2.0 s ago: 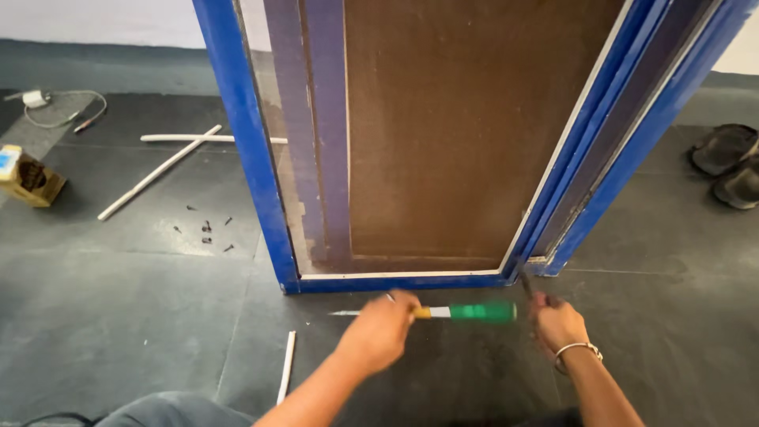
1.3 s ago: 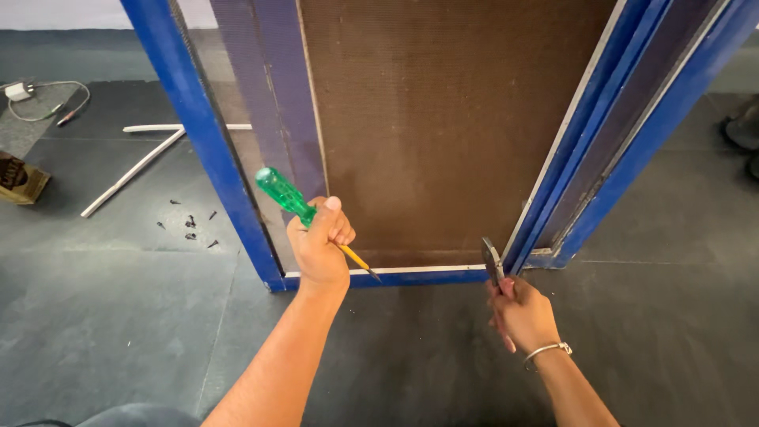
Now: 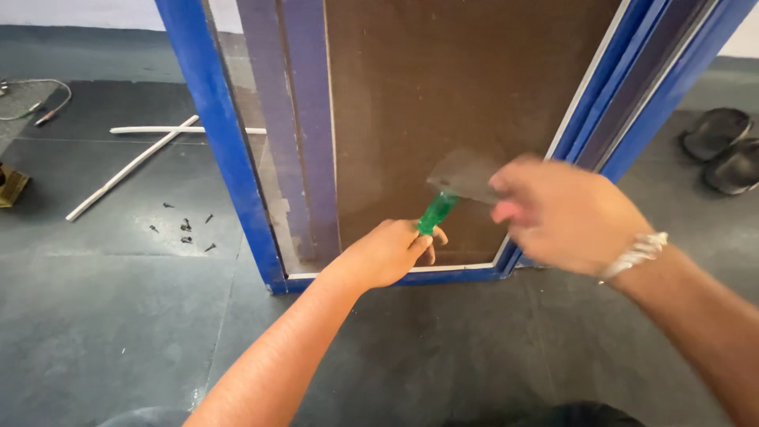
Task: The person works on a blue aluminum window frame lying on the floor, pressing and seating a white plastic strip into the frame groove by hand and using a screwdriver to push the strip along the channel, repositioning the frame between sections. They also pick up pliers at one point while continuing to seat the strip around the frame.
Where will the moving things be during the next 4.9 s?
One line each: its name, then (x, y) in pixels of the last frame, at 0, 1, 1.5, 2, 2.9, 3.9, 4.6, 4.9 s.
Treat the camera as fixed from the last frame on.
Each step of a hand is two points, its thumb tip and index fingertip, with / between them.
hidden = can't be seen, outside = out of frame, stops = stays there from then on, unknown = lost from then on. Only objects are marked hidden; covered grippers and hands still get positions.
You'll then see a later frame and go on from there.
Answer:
green-handled screwdriver with yellow shaft: (420, 235) (416, 229) (414, 228) (427, 340) (491, 304) (480, 287) (482, 297) (482, 280)
red-handled pliers: (496, 199) (482, 193) (509, 336) stops
left hand: (430, 237)/(442, 241) (425, 227)/(437, 234) (262, 220)/(225, 214) (262, 224)/(265, 224) (250, 224)/(250, 214) (252, 234)/(247, 222) (265, 235)/(262, 228) (269, 236)/(269, 232)
right hand: (518, 208)/(518, 196) (512, 212)/(511, 194) (489, 241)/(489, 229) (454, 417)/(438, 402) (536, 327)/(520, 294) (523, 305)/(500, 284) (508, 324)/(498, 297) (493, 288)/(493, 275)

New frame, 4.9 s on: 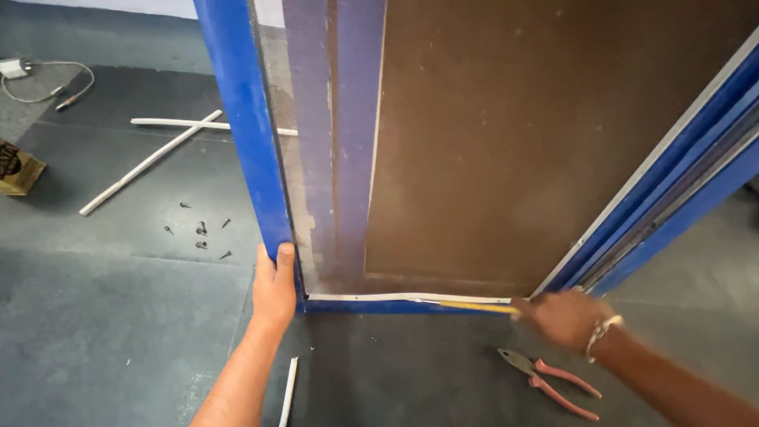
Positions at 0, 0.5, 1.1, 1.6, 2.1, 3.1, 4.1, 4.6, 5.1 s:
green-handled screwdriver with yellow shaft: (508, 310) (491, 329) (454, 316) (500, 328) (484, 317) (471, 309) (495, 280) (626, 316) (582, 304)
blue window frame with mesh screen: (451, 152) (451, 152) (453, 151) (453, 157) (448, 160) (463, 148) (467, 143) (431, 127) (380, 133)
long white plastic strip: (409, 297) (409, 297) (409, 297) (409, 297) (409, 297) (402, 294) (412, 273) (408, 269) (608, 266)
left hand: (286, 246)/(286, 239) (289, 244)/(288, 235) (288, 241)/(285, 231) (294, 245)/(292, 246) (289, 247)/(287, 244) (300, 246)/(297, 246) (301, 249)/(298, 250) (383, 277)/(372, 264) (586, 291)/(605, 263)
right hand: (520, 320)/(520, 305) (502, 338)/(509, 331) (458, 328)/(479, 325) (514, 339)/(531, 340) (492, 321)/(500, 320) (458, 312)/(488, 317) (478, 289)/(482, 311) (597, 308)/(598, 290) (564, 290)/(555, 281)

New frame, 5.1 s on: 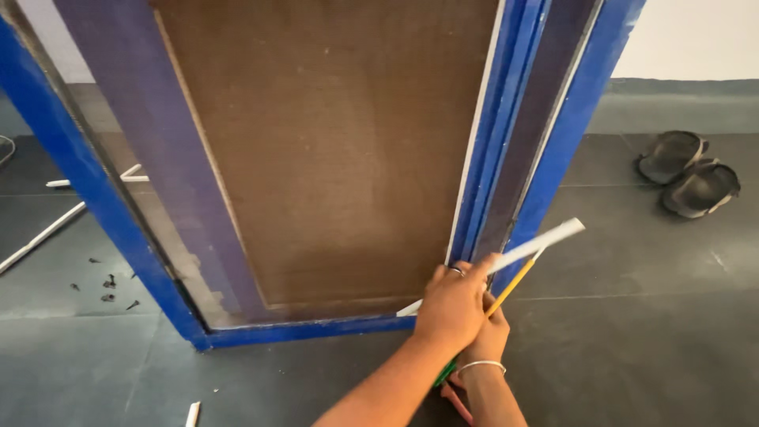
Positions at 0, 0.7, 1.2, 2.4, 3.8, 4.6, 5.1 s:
green-handled screwdriver with yellow shaft: (496, 304) (486, 307) (484, 309) (483, 309) (440, 332) stops
blue window frame with mesh screen: (291, 166) (277, 164) (304, 167) (288, 179) (270, 173) (261, 177) (260, 178)
long white plastic strip: (498, 262) (492, 263) (315, 322) (326, 272) (304, 295) (516, 333) (508, 404)
left hand: (477, 289)/(491, 260) (471, 285)/(477, 265) (309, 323)/(306, 318) (338, 283)/(337, 273) (327, 333)/(315, 314) (339, 331)/(323, 321) (339, 332)/(324, 322)
right hand: (475, 292)/(469, 285) (469, 299)/(461, 287) (464, 294)/(463, 288) (462, 297)/(459, 290) (271, 302)/(287, 300) (535, 317)/(519, 315) (539, 360)/(528, 364)

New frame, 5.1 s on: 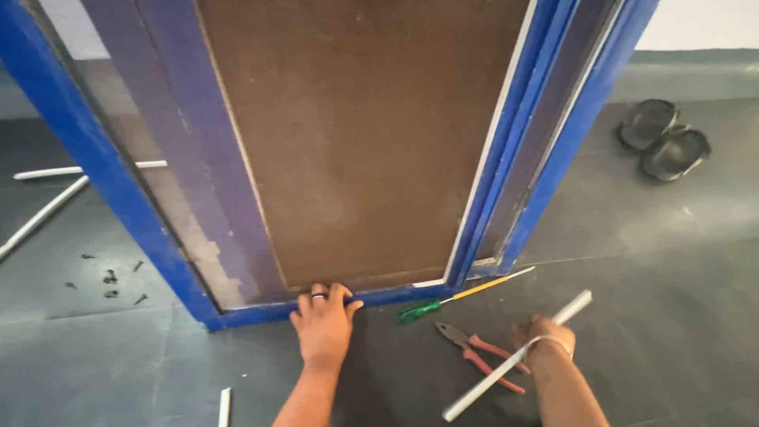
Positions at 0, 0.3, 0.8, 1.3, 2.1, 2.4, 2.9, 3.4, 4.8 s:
green-handled screwdriver with yellow shaft: (465, 293) (465, 293) (465, 293) (465, 293) (465, 293) (465, 293) (465, 293) (465, 293) (362, 327)
red-handled pliers: (478, 352) (478, 352) (478, 352) (478, 352) (467, 367) (453, 323) (461, 326) (453, 325) (522, 329)
blue window frame with mesh screen: (296, 154) (288, 162) (317, 149) (233, 167) (211, 174) stops
long white plastic strip: (518, 355) (480, 318) (18, 232) (80, 243) stops
left hand: (359, 304)/(342, 296) (371, 305)/(356, 290) (42, 256)/(18, 254) (157, 276)/(123, 269) (392, 334)/(373, 308) (280, 409)/(261, 404) outside outside (293, 298)/(298, 295)
right hand: (546, 312)/(535, 317) (513, 282)/(492, 278) (486, 259)/(501, 252) (434, 293)/(437, 261) (451, 362)/(452, 341) (445, 322)/(443, 312) (460, 327)/(452, 318) (455, 332)/(447, 316) (505, 298)/(500, 294)

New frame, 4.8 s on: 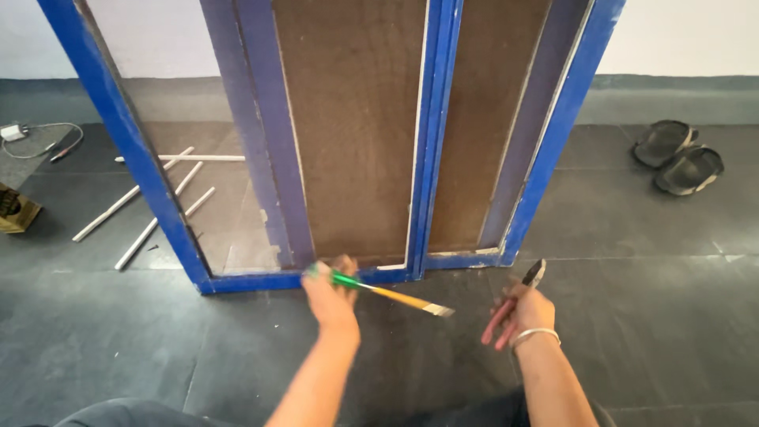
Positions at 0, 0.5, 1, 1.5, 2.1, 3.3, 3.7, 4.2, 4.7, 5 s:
green-handled screwdriver with yellow shaft: (377, 291) (356, 226) (364, 223) (409, 212) (420, 210) (406, 203) (415, 211) (413, 221) stops
red-handled pliers: (514, 301) (486, 289) (484, 288) (488, 268) (483, 148) (464, 113) (484, 117) (499, 115) (510, 308) (496, 317)
left hand: (322, 271)/(326, 270) (333, 175)/(335, 189) (345, 175)/(345, 188) (437, 188)/(428, 189) (448, 194)/(441, 178) (429, 182)/(422, 170) (437, 203)/(428, 196) (424, 234)/(418, 234) (367, 301)/(361, 272) (367, 302)/(357, 275)
right hand: (508, 290)/(504, 287) (478, 287)/(475, 281) (477, 285)/(473, 272) (490, 270)/(484, 261) (501, 160)/(507, 147) (466, 137)/(463, 119) (474, 169)/(466, 157) (481, 183)/(475, 162) (506, 313)/(507, 299) (431, 168)/(426, 157)

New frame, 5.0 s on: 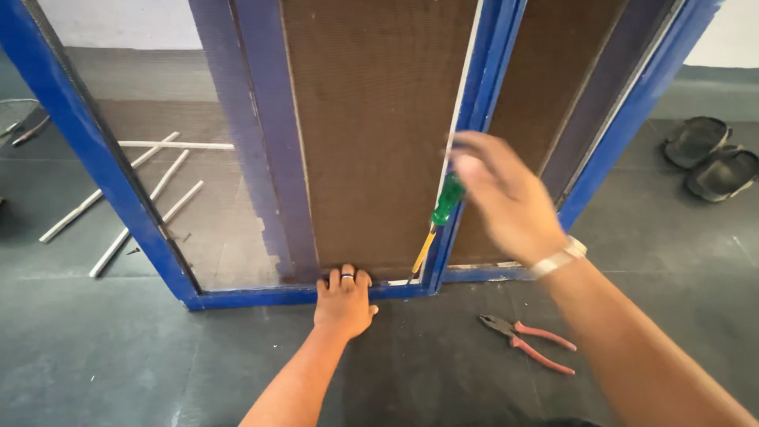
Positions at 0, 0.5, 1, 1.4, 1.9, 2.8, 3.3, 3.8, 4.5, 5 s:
green-handled screwdriver with yellow shaft: (433, 231) (468, 299) (470, 353) (489, 357) (509, 313) (483, 328) (494, 306) (493, 286) (491, 303) (492, 304)
small white plastic strip fragment: (403, 282) (403, 282) (403, 282) (403, 282) (403, 282) (396, 287) (400, 278) (392, 281) (380, 286) (379, 286)
left hand: (375, 310)/(363, 280) (366, 310)/(360, 274) (362, 310)/(360, 278) (371, 312)/(360, 280) (374, 312)/(361, 279) (383, 302)/(366, 277) (405, 279)/(388, 288) (383, 285)/(370, 280) (365, 297)/(363, 280) (367, 300)/(362, 281)
right hand: (467, 177)/(458, 161) (500, 332)/(488, 320) (499, 386)/(498, 359) (554, 393)/(528, 347) (573, 345)/(555, 311) (517, 338)/(524, 315) (527, 312)/(515, 294) (526, 292)/(514, 276) (520, 313)/(507, 294) (520, 311)/(502, 296)

